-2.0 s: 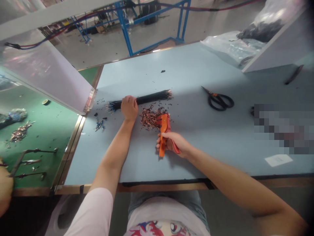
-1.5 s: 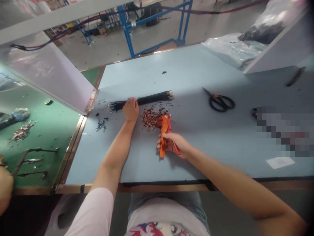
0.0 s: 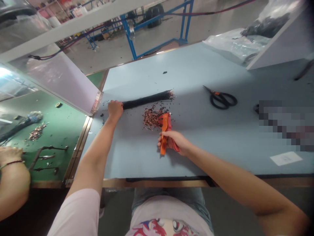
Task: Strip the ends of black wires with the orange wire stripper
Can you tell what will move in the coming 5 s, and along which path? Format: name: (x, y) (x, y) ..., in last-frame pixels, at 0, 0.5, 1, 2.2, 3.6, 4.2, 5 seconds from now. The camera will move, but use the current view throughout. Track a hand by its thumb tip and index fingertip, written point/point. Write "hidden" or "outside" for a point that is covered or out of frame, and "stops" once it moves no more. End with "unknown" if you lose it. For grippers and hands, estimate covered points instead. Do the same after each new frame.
orange wire stripper: (165, 130) (165, 131) (166, 131) (164, 131) (169, 125) (160, 133) (161, 131)
single black wire with blue terminal: hidden (138, 95) (131, 126) (126, 133) (128, 138) (128, 148) (110, 144)
left hand: (122, 106)/(123, 106) (115, 98)/(117, 98) (121, 131)/(123, 130) (140, 127)/(142, 127) (143, 139)/(138, 141) (155, 151)/(153, 152) (138, 128)/(140, 127)
right hand: (162, 134)/(161, 135) (161, 134)/(161, 136) (161, 133)/(161, 135) (162, 133)/(161, 135) (169, 123)/(166, 126) (157, 139)/(156, 140) (159, 139)/(158, 138)

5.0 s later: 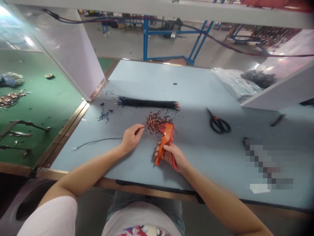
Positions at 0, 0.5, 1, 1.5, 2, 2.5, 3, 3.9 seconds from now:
orange wire stripper: (166, 139) (165, 139) (168, 139) (177, 139) (181, 137) (182, 135) (187, 136) (153, 151)
single black wire with blue terminal: (109, 138) (108, 143) (117, 141) (128, 135) (128, 136) (128, 136) (127, 137) (114, 137)
left hand: (142, 129)/(144, 128) (142, 129)/(143, 129) (145, 137)/(148, 137) (148, 143)/(152, 144) (151, 145)/(153, 144) (152, 144)/(152, 145) (152, 143)/(151, 143) (144, 134)/(144, 132)
right hand: (163, 146)/(161, 144) (163, 146)/(160, 144) (163, 150)/(162, 143) (171, 154)/(168, 142) (173, 150)/(170, 140) (173, 149)/(171, 139) (171, 149)/(171, 138) (153, 159)/(156, 148)

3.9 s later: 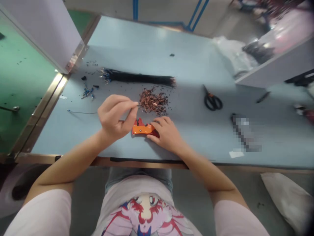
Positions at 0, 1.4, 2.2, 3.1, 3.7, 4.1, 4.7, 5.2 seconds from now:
orange wire stripper: (147, 130) (169, 133) stops
single black wire with blue terminal: (101, 113) (137, 122) (133, 123) (136, 118) (131, 116) (137, 114) (149, 120) (155, 122)
left hand: (137, 108)/(138, 107) (175, 98)/(181, 98) (173, 90)/(174, 96) (181, 98)/(182, 96) (176, 96)/(182, 94) (173, 93)/(177, 97) (180, 96)/(170, 104) (161, 83)/(143, 94)
right hand: (148, 137)/(150, 126) (209, 92)/(221, 97) (215, 72)/(206, 86) (216, 80)/(207, 98) (210, 80)/(203, 94) (206, 94)/(208, 75) (201, 87)/(196, 98) (242, 70)/(229, 89)

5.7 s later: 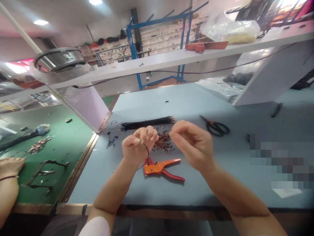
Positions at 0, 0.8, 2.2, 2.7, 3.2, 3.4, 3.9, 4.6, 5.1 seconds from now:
orange wire stripper: (161, 168) (161, 168) (161, 157) (162, 158) (161, 159) (161, 158) (159, 161) stops
single black wire with blue terminal: (147, 159) (119, 137) (112, 170) (113, 167) stops
left hand: (141, 140)/(139, 143) (127, 126)/(126, 129) (144, 146)/(145, 146) (146, 152)/(146, 151) (146, 153)/(148, 152) (146, 152)/(147, 152) (145, 154)/(145, 156) stops
right hand: (172, 135)/(173, 140) (197, 124)/(195, 127) (160, 162)/(158, 164) (162, 162)/(159, 167) (161, 165)/(160, 170) (162, 164)/(160, 169) (163, 167)/(158, 172) stops

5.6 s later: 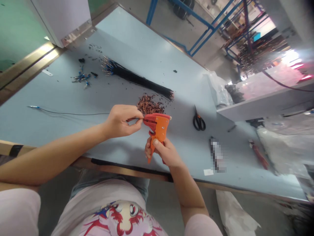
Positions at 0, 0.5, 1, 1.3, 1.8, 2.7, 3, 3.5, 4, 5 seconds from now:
orange wire stripper: (158, 135) (159, 135) (161, 132) (163, 130) (138, 140) stops
single black wire with blue terminal: (89, 115) (90, 116) (87, 112) (86, 110) (83, 104) (99, 115) (90, 109) (98, 112) (96, 117) (94, 124)
left hand: (141, 120)/(141, 122) (141, 120)/(142, 123) (140, 117)/(140, 119) (139, 115)/(139, 115) (137, 114)/(135, 114) (145, 128)/(143, 130) (138, 107)/(138, 108) (143, 116)/(142, 117) (145, 121)/(144, 120) (141, 111)/(134, 113)
right hand: (153, 139)/(149, 147) (153, 139)/(151, 148) (166, 141)/(148, 140) (164, 138)/(150, 137) (139, 147)/(141, 134) (172, 132)/(169, 131) (187, 120)/(186, 120) (181, 124)/(179, 122) (159, 128)/(167, 114) (143, 147)/(144, 139)

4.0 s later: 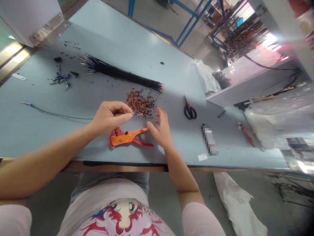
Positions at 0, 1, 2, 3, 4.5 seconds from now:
orange wire stripper: (130, 138) (130, 139) (148, 119) (146, 126) (147, 126)
single black wire with blue terminal: (78, 118) (77, 126) (85, 124) (93, 130) (93, 131)
left hand: (133, 116)/(131, 116) (127, 107)/(121, 110) (137, 114)/(135, 116) (142, 123)/(144, 123) (145, 125)/(145, 124)
right hand: (149, 122)/(156, 107) (137, 143)/(136, 135) (155, 119)/(141, 121) (156, 134)/(140, 133) (153, 130)/(144, 136)

